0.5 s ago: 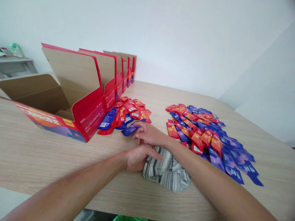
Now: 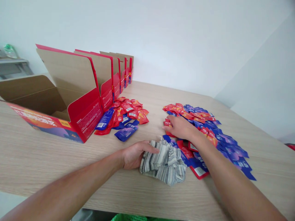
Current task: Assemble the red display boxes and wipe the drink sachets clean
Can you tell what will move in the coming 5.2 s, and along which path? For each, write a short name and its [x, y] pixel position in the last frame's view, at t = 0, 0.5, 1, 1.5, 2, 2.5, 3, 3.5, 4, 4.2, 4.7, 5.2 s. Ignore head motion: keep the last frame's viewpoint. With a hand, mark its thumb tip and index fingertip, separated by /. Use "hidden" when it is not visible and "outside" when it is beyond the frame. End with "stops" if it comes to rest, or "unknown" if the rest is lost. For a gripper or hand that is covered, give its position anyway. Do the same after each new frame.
grey striped cloth: [163, 162] [157, 148] [144, 144] [145, 136] [145, 142] [146, 141] [155, 150] [153, 142] [150, 137] [150, 136] [144, 139] [150, 141]
red drink sachet: [168, 126] [168, 120] [148, 133] [141, 134] [147, 129] [152, 135] [132, 112] [129, 122] stops
blue drink sachet: [172, 142] [172, 142] [172, 142] [172, 142] [172, 142] [172, 142] [172, 142] [172, 142] [169, 140] [168, 128] [142, 121] [152, 126]
left hand: [159, 152]/[169, 152] [152, 136]/[161, 136] [143, 123]/[154, 122] [136, 121]/[152, 122] [138, 121]/[155, 121] [139, 120]/[157, 123] [157, 141]/[160, 137] [151, 133]/[155, 130] [143, 125]/[152, 124] [143, 125]/[153, 123] [137, 123]/[151, 122] [154, 146]/[155, 133]
right hand: [164, 126]/[168, 119] [171, 124]/[169, 116] [155, 132]/[147, 128] [144, 141]/[143, 143] [150, 129]/[148, 129] [155, 135]/[159, 144] [132, 115]/[134, 118] [160, 110]/[160, 111] [163, 144]/[165, 134] [167, 132]/[169, 133] [145, 131]/[143, 125] [153, 126]/[150, 126]

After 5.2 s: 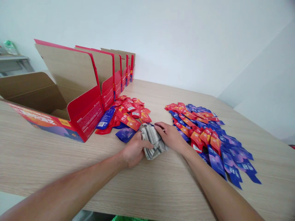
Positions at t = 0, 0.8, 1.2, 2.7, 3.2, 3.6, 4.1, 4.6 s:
grey striped cloth: [153, 142] [143, 135] [148, 139] [153, 146] [156, 140] [156, 139] [154, 138] [149, 142]
blue drink sachet: [154, 126] [146, 123] [151, 126] [122, 109] [124, 109] stops
red drink sachet: hidden hidden hidden hidden hidden [186, 117] [158, 120] [158, 123]
left hand: [156, 147]/[157, 133] [148, 145]/[149, 132] [150, 147]/[153, 131] [150, 154]/[157, 137] [153, 149]/[159, 132] [152, 147]/[158, 132] [150, 144]/[155, 132] [147, 125]/[158, 123]
right hand: [155, 126]/[152, 126] [146, 136]/[147, 123] [157, 129]/[150, 127] [127, 105]/[128, 105] [176, 113]/[177, 111] [185, 122]/[188, 122] [166, 128]/[163, 119] [148, 134]/[148, 120]

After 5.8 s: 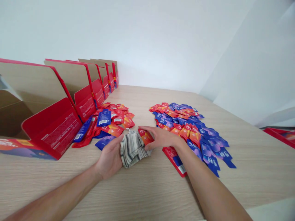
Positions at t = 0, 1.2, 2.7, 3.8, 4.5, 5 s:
grey striped cloth: [133, 148] [132, 148] [127, 150] [134, 154] [141, 149] [142, 149]
red drink sachet: [146, 138] [138, 133] [136, 140] [99, 117] stops
left hand: [126, 135]/[138, 132] [128, 135]/[139, 132] [125, 133]/[133, 135] [126, 133]/[136, 129] [132, 135]/[144, 135] [133, 134]/[145, 135]
right hand: [144, 150]/[139, 126] [141, 140]/[134, 131] [132, 153]/[133, 138] [94, 123]/[102, 118] [157, 112]/[162, 105] [162, 108]/[164, 108]

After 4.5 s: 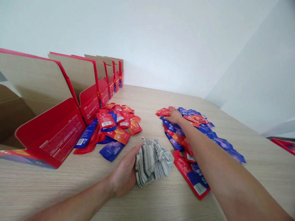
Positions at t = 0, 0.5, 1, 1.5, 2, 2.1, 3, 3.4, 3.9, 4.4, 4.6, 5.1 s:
grey striped cloth: [152, 161] [153, 162] [142, 163] [146, 168] [146, 169] [147, 169] [147, 170] [153, 167] [144, 177] [154, 165] stops
red drink sachet: hidden [172, 111] [148, 145] [156, 154] [153, 153] [163, 167] [161, 162] [152, 124] [109, 112] [112, 114] stops
left hand: [142, 144]/[155, 144] [142, 143]/[156, 144] [139, 142]/[154, 143] [145, 149]/[156, 151] [148, 178]/[152, 160] [148, 178]/[152, 160] [148, 178]/[152, 157] [149, 178]/[153, 159] [147, 184]/[157, 160] [150, 179]/[158, 154] stops
right hand: [164, 117]/[170, 109] [170, 113]/[173, 113] [146, 171]/[145, 148] [156, 164]/[151, 152] [161, 171]/[151, 151] [166, 171]/[155, 149] [165, 166]/[158, 164] [158, 119]/[161, 119] [114, 111]/[116, 110] [148, 116]/[157, 109] [151, 116]/[156, 114] [164, 106]/[161, 105]

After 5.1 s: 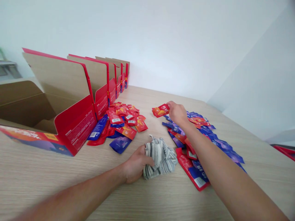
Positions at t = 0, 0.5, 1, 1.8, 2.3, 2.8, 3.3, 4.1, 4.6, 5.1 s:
grey striped cloth: [159, 158] [159, 163] [148, 160] [150, 163] [149, 163] [154, 167] [159, 170] [161, 156] [162, 159] [159, 164]
red drink sachet: [161, 110] [156, 145] [153, 156] [156, 153] [158, 161] [100, 143] [97, 155] stops
red drink sachet: hidden [162, 110] [162, 110] [162, 110] [162, 110] [162, 110] [162, 110] [155, 111] [154, 109] [162, 142]
left hand: [156, 167]/[162, 148] [154, 164]/[160, 149] [149, 168]/[155, 150] [150, 169]/[157, 150] [149, 169]/[154, 153] unknown
right hand: [169, 107]/[166, 106] [157, 129]/[154, 127] [143, 166]/[150, 137] [161, 158]/[157, 146] [164, 173]/[155, 153] [107, 145]/[104, 132] [118, 134]/[114, 132] [152, 112]/[158, 110] [156, 110]/[156, 110] [163, 141]/[158, 132]

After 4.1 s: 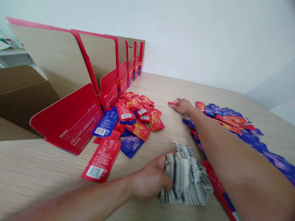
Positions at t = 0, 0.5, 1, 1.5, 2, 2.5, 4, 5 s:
grey striped cloth: [185, 177] [187, 182] [182, 188] [175, 186] [182, 187] [177, 190] [183, 206] [197, 176]
red drink sachet: [174, 104] [176, 103] [187, 155] [188, 169] [214, 178] [193, 179] [116, 161] [130, 150]
left hand: [172, 195]/[189, 165] [171, 195]/[186, 165] [171, 198]/[183, 166] [171, 201]/[184, 167] [171, 199]/[185, 169] [171, 203]/[185, 176] [169, 201]/[178, 183] [179, 202]/[194, 167]
right hand: [169, 105]/[176, 102] [178, 104]/[176, 105] [186, 150]/[180, 135] [180, 172]/[173, 152] [223, 189]/[208, 164] [194, 197]/[186, 172] [128, 158]/[117, 159] unknown

